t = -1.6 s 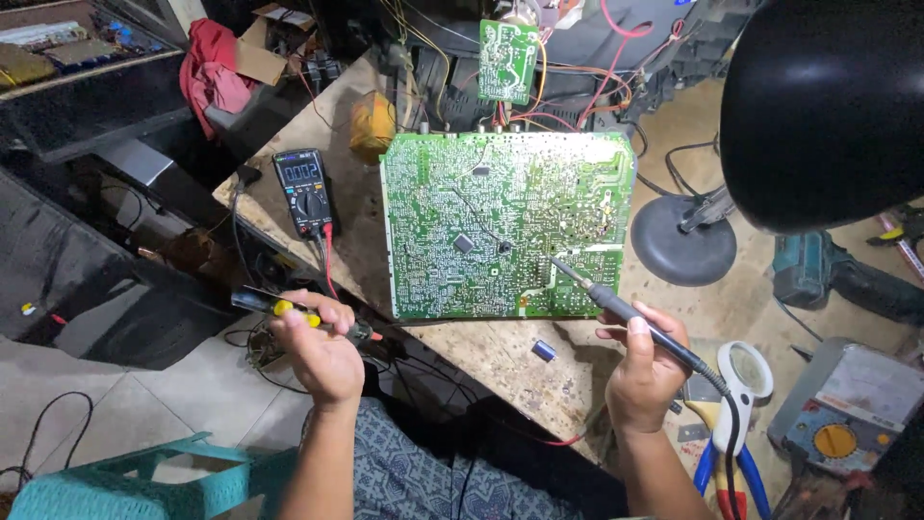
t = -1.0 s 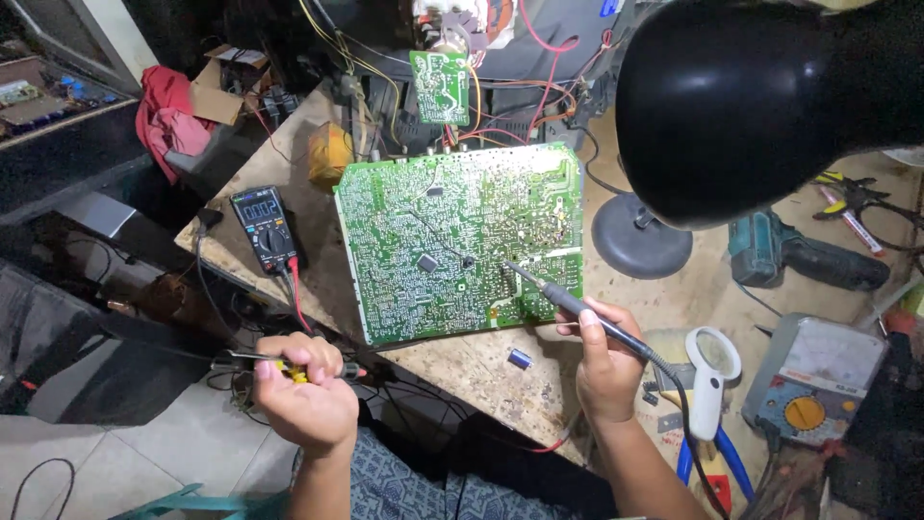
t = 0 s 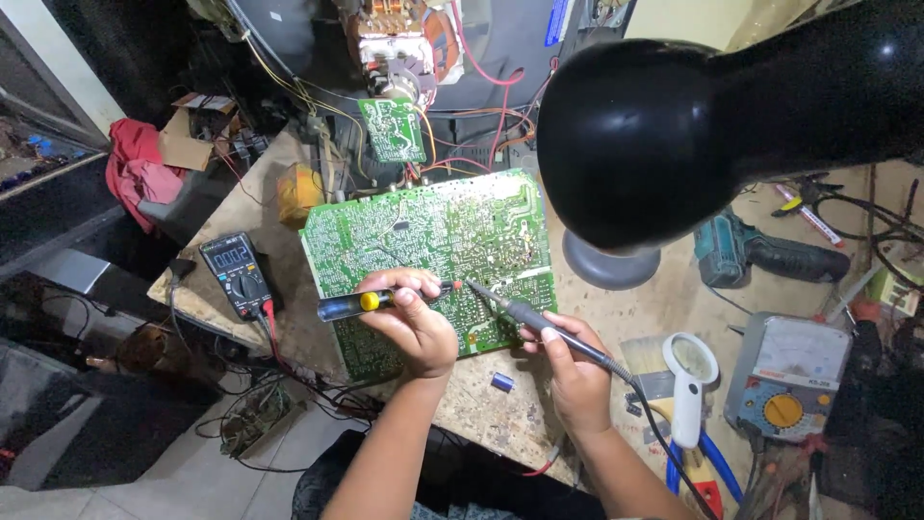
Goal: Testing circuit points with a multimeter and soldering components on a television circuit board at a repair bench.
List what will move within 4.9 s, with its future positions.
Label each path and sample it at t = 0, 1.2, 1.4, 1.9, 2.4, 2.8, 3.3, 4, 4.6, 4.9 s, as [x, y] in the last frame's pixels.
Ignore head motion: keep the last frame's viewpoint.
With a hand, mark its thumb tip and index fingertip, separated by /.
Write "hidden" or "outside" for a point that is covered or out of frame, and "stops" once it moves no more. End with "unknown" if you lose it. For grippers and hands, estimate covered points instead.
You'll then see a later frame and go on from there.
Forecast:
black and yellow desoldering pump: [387, 299] [402, 293] [402, 294] [392, 370] [287, 419] [243, 434] [235, 422] [389, 309] [405, 297] [408, 296]
left hand: [396, 290]/[401, 283] [417, 286]/[417, 276] [416, 286]/[414, 276] [386, 376]/[416, 378] [275, 418]/[298, 419] [182, 442]/[257, 431] [204, 430]/[211, 408] [405, 294]/[389, 284] [414, 289]/[415, 276] [410, 294]/[416, 270]
right hand: [547, 334]/[541, 318] [549, 332]/[543, 316] [548, 334]/[543, 316] [556, 332]/[551, 316] [562, 332]/[558, 316] [564, 333]/[563, 315] [561, 335]/[560, 318] [550, 335]/[549, 318] stops

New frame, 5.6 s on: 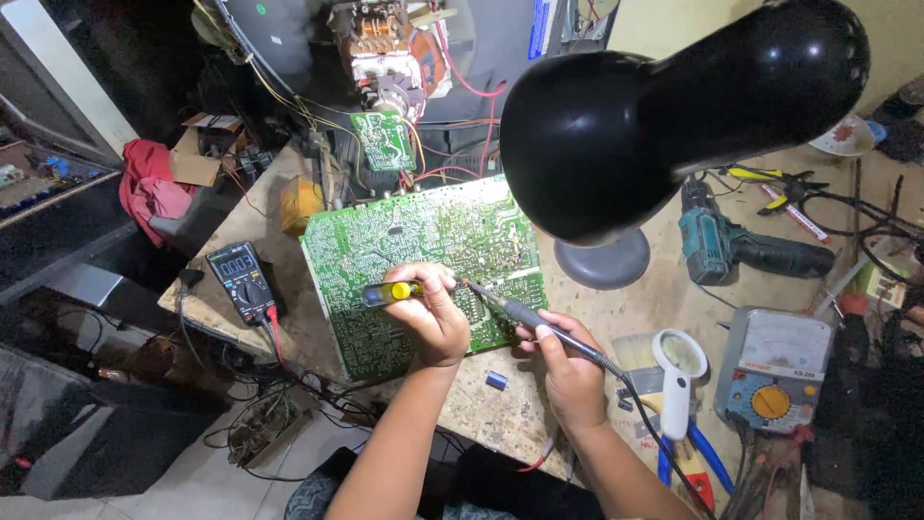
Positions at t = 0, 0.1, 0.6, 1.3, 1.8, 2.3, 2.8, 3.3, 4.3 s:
black and yellow desoldering pump: [411, 289] [412, 289] [398, 315] [346, 350] [395, 293] [399, 291] [383, 310] [277, 395] [392, 282]
left hand: [416, 285]/[421, 265] [420, 281]/[420, 266] [420, 322]/[423, 319] [360, 337]/[341, 325] [407, 282]/[400, 273] [405, 283]/[406, 268] [399, 297]/[394, 295] [255, 395]/[289, 392] [412, 274]/[375, 259]

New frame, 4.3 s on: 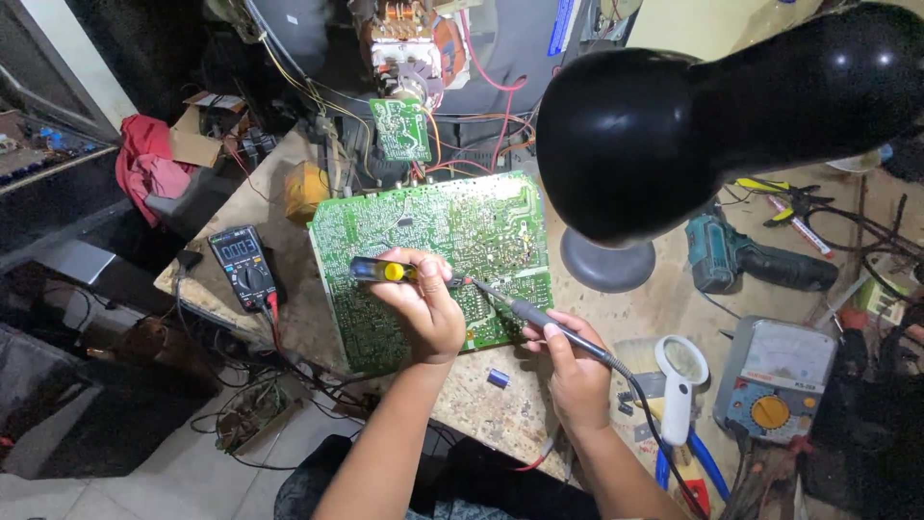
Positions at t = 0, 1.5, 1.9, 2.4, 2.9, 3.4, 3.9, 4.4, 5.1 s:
black and yellow desoldering pump: [406, 273] [288, 358] [297, 343] [306, 327] stops
soldering iron: [537, 318] [617, 339] [653, 401] [726, 415] [756, 434] [733, 435] [838, 463] outside [882, 461]
small blue capacitor: [497, 378] [497, 378] [497, 378] [497, 378] [508, 383] [545, 386] stops
left hand: [424, 266]/[388, 248] [301, 356]/[276, 331] [302, 332]/[310, 320] [321, 349]/[317, 341] [491, 389]/[509, 371] [545, 395]/[541, 379] stops
right hand: [551, 327]/[545, 313] [630, 361]/[634, 337] [666, 421]/[666, 398] [738, 442]/[735, 422] [774, 470]/[768, 446] [749, 457]/[741, 440] [851, 497]/[850, 472] outside [853, 486]/[885, 474]

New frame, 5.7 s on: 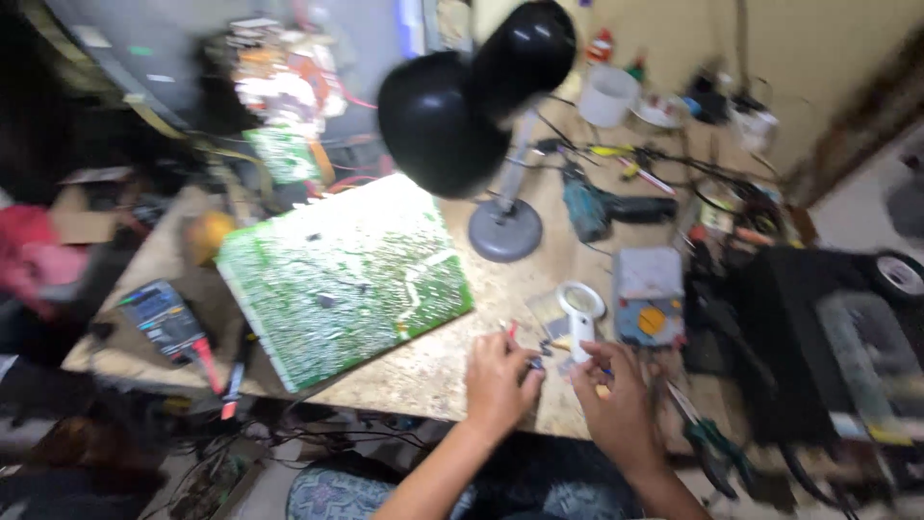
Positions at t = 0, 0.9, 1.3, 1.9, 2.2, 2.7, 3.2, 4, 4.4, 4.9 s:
large television circuit board: [346, 282] [347, 290] [365, 325] [353, 345] [345, 331] [357, 311] [354, 300] [378, 315] [369, 306] [371, 310]
left hand: [541, 374]/[532, 353] [265, 359]/[255, 342] [277, 412]/[255, 399] [210, 452]/[230, 429] [256, 420]/[244, 400] [302, 408]/[282, 394] [281, 387]/[277, 377] [337, 308]/[330, 286] [341, 308]/[331, 286] [321, 310]/[302, 296]
right hand: [579, 368]/[583, 347] [455, 246]/[455, 238] [480, 292]/[472, 277] [476, 279]/[460, 260] [459, 280]/[452, 239] [454, 250]/[451, 229] [462, 258]/[454, 243] [470, 266]/[465, 242] stops

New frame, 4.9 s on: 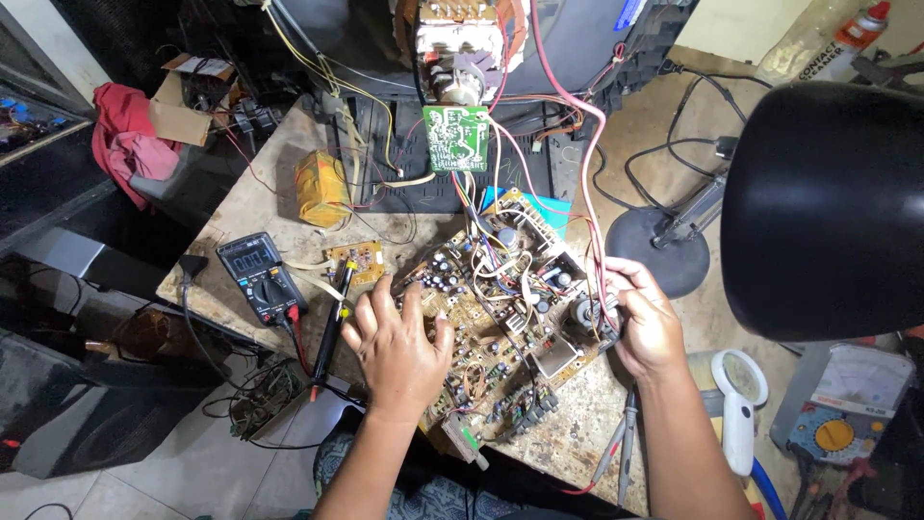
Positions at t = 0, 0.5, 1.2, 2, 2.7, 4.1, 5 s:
left hand: [437, 318]/[416, 290] [481, 337]/[475, 310] [498, 308]/[525, 304] [524, 314]/[531, 309] [499, 322]/[544, 318] [490, 332]/[545, 295] [484, 314]/[478, 316]
right hand: [611, 297]/[607, 263] [609, 298]/[602, 266] [610, 291]/[606, 262] [609, 291]/[604, 262] [609, 289]/[603, 262] [608, 284]/[597, 265] [629, 271]/[607, 263]

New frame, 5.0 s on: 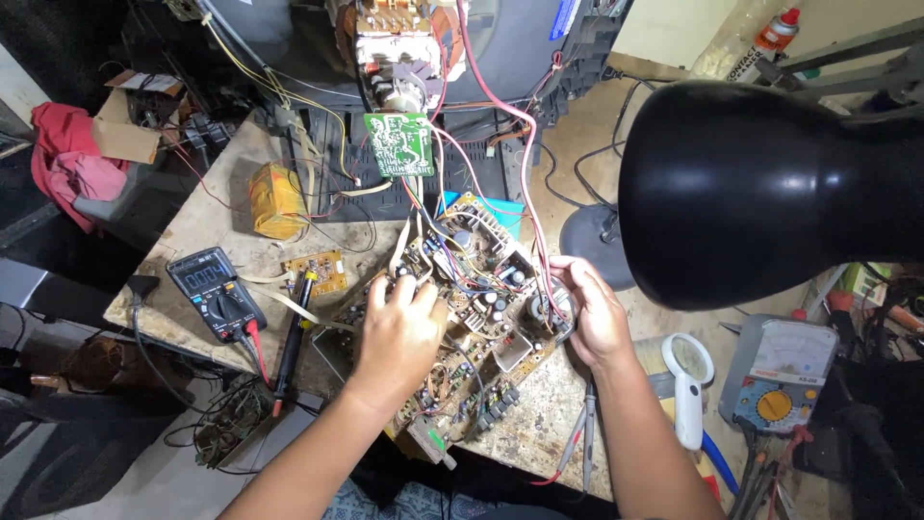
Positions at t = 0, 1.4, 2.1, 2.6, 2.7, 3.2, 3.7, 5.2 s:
left hand: [445, 317]/[440, 319] [434, 300]/[465, 259] [418, 313]/[432, 285] [367, 434]/[369, 426] [372, 431]/[368, 426] stops
right hand: [583, 267]/[563, 260] [580, 268]/[553, 262] [579, 269]/[552, 260] [587, 260]/[552, 256] [586, 259]/[549, 257] [582, 261]/[543, 259] stops

